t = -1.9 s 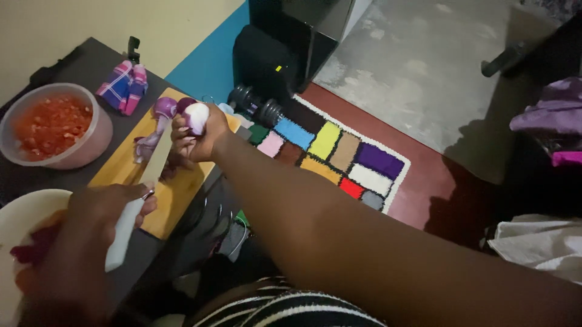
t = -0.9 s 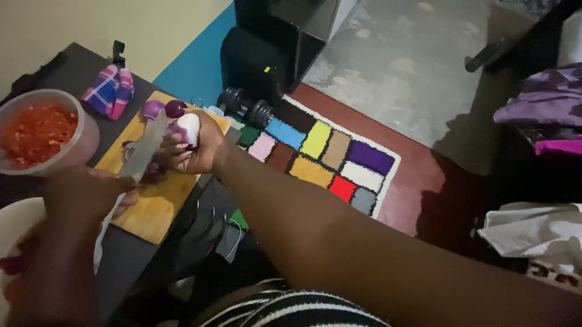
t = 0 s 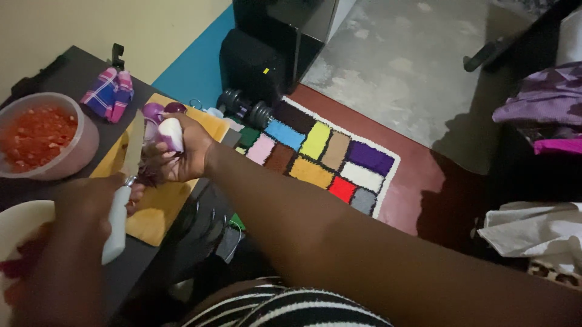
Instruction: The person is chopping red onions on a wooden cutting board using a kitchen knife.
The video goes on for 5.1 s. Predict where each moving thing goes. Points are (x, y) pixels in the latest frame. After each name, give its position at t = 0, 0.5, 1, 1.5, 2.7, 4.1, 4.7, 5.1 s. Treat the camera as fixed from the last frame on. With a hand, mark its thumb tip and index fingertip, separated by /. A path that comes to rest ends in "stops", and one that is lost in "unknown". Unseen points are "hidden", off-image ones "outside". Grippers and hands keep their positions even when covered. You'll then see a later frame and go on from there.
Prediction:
white-handled kitchen knife: (128, 176) (121, 177) (127, 175) (143, 162) (168, 176) (171, 179) (169, 171) (172, 173)
peeled red onion half: (170, 135) (174, 136) (171, 146) (170, 150) (183, 154) (182, 147) (184, 152) (183, 153)
left hand: (118, 178)/(123, 185) (118, 180)/(103, 189) (123, 182)/(117, 190) (153, 180)/(141, 167) (173, 189)/(164, 200) (175, 202)/(165, 205) (174, 188)/(166, 196) (178, 194)/(170, 199)
right hand: (160, 115)/(157, 137) (167, 115)/(163, 139) (157, 126)/(159, 154) (168, 129)/(156, 142) (189, 159)/(180, 143) (184, 156)/(184, 140) (188, 160)/(186, 142) (189, 155)/(187, 140)

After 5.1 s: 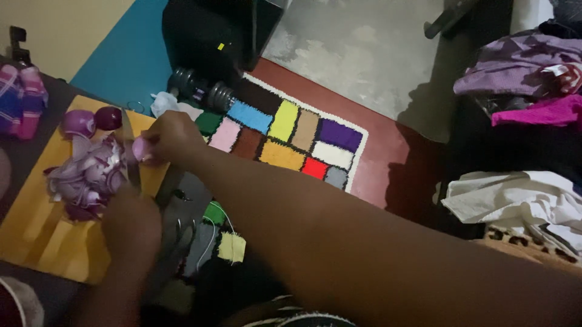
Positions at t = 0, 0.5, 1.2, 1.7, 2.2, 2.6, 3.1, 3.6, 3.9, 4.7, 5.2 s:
white-handled kitchen knife: (133, 174) (139, 184) (132, 169) (141, 176) (132, 177) (132, 173) (131, 164) (137, 181) (129, 171) (127, 163) (132, 170)
left hand: (143, 197)/(135, 203) (142, 206)/(137, 212) (138, 186)/(132, 194) (145, 200)/(143, 209) (137, 196)/(136, 212) (144, 199)/(139, 206) (143, 184)/(138, 194) (143, 204)/(137, 214) (141, 197)/(133, 207) (149, 183)/(128, 155) (146, 196)/(138, 200)
right hand: (151, 151)/(147, 134) (149, 141)/(154, 141) (154, 145)/(168, 139) (156, 150)/(166, 144) (155, 142)/(171, 137) (156, 143)/(164, 134) (156, 144)/(163, 139) (157, 153)/(157, 139) (154, 146)/(149, 135) (135, 142)/(138, 131) (165, 195)/(134, 135)

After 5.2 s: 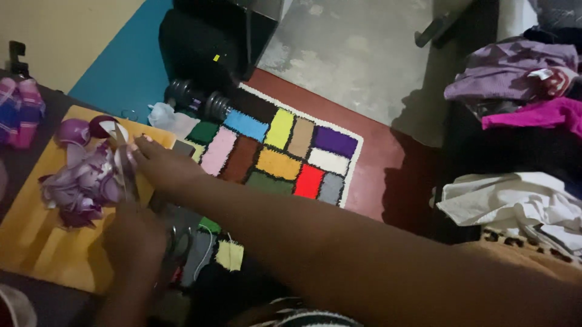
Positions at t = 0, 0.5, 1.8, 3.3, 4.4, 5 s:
white-handled kitchen knife: (128, 182) (126, 174) (142, 185) (137, 176) (131, 177) (140, 177)
left hand: (143, 207)/(135, 212) (138, 201)/(124, 198) (141, 201)/(139, 207) (147, 203)/(143, 196) (142, 201)/(131, 202) (149, 201)/(144, 210)
right hand: (161, 206)/(129, 147) (159, 192)/(133, 151) (160, 188)/(137, 146) (136, 145)/(139, 146) (146, 166)/(140, 146) (133, 148)/(139, 143)

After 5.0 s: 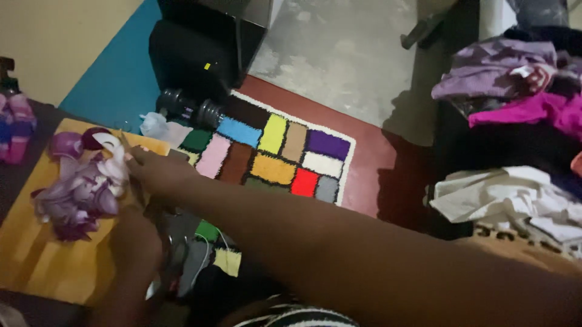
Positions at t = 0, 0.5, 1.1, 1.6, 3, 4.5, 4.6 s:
white-handled kitchen knife: (135, 189) (125, 181) (130, 179) (140, 193) (132, 179) stops
left hand: (144, 213)/(140, 222) (140, 208)/(128, 206) (141, 205)/(135, 212) (138, 215)/(144, 219) (152, 197)/(143, 203) (146, 201)/(142, 204) (151, 202)/(144, 195)
right hand: (129, 161)/(134, 156) (136, 158)/(136, 153) (155, 205)/(135, 154) (142, 177)/(131, 162) (132, 159)/(134, 154) (154, 186)/(134, 151) (152, 194)/(133, 149)

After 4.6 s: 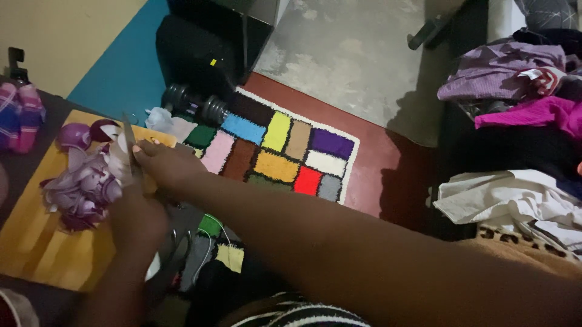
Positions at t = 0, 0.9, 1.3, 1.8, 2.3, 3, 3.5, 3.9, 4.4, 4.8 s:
white-handled kitchen knife: (135, 173) (139, 184) (142, 184) (143, 181) (144, 184) (142, 182) (146, 187) (142, 191) (125, 186) (117, 193)
peeled red onion half: (135, 159) (136, 158) (138, 156) (140, 154) (141, 156) (138, 156) (140, 154) (136, 152) (130, 146) (131, 149)
left hand: (153, 197)/(146, 191) (160, 205)/(143, 216) (131, 198)/(142, 210) (159, 197)/(148, 209) (135, 202)/(140, 210) (142, 207)/(137, 206) (151, 203)/(150, 207) (158, 212)/(151, 222) (125, 208)/(128, 218) (128, 216)/(124, 225)
right hand: (153, 190)/(134, 144) (161, 204)/(138, 154) (164, 198)/(138, 151) (148, 174)/(137, 144) (163, 191)/(139, 156) (150, 168)/(146, 155) (150, 163)/(142, 148) (137, 164)/(133, 145) (145, 181)/(134, 143) (149, 221)/(129, 147)

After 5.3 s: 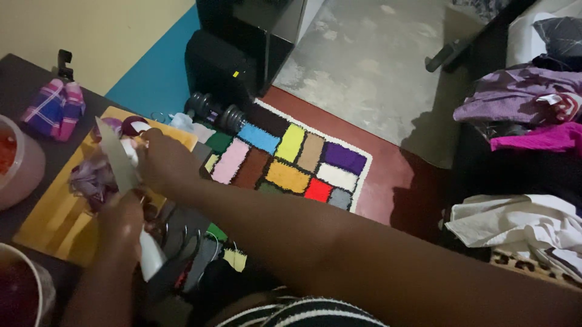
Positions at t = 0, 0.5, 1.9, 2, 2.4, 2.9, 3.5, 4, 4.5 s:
white-handled kitchen knife: (125, 180) (134, 185) (151, 168) (151, 168) (152, 165) (154, 166) (158, 169) stops
peeled red onion half: (139, 148) (147, 155) (158, 155) (157, 155) (158, 155) (157, 151) (159, 149) stops
left hand: (131, 196)/(146, 196) (149, 193)/(140, 192) (157, 191)/(151, 191) (157, 191)/(152, 189) (157, 184)/(149, 193) (161, 183)/(157, 189) (152, 188)/(155, 196) (157, 183)/(160, 188) (169, 193)/(158, 195)
right hand: (140, 147)/(147, 135) (152, 148)/(150, 132) (171, 202)/(159, 143) (171, 205)/(159, 140) (169, 183)/(161, 141) (163, 170)/(162, 137) (164, 135)/(171, 132) (167, 135)/(169, 134) (176, 183)/(166, 136)

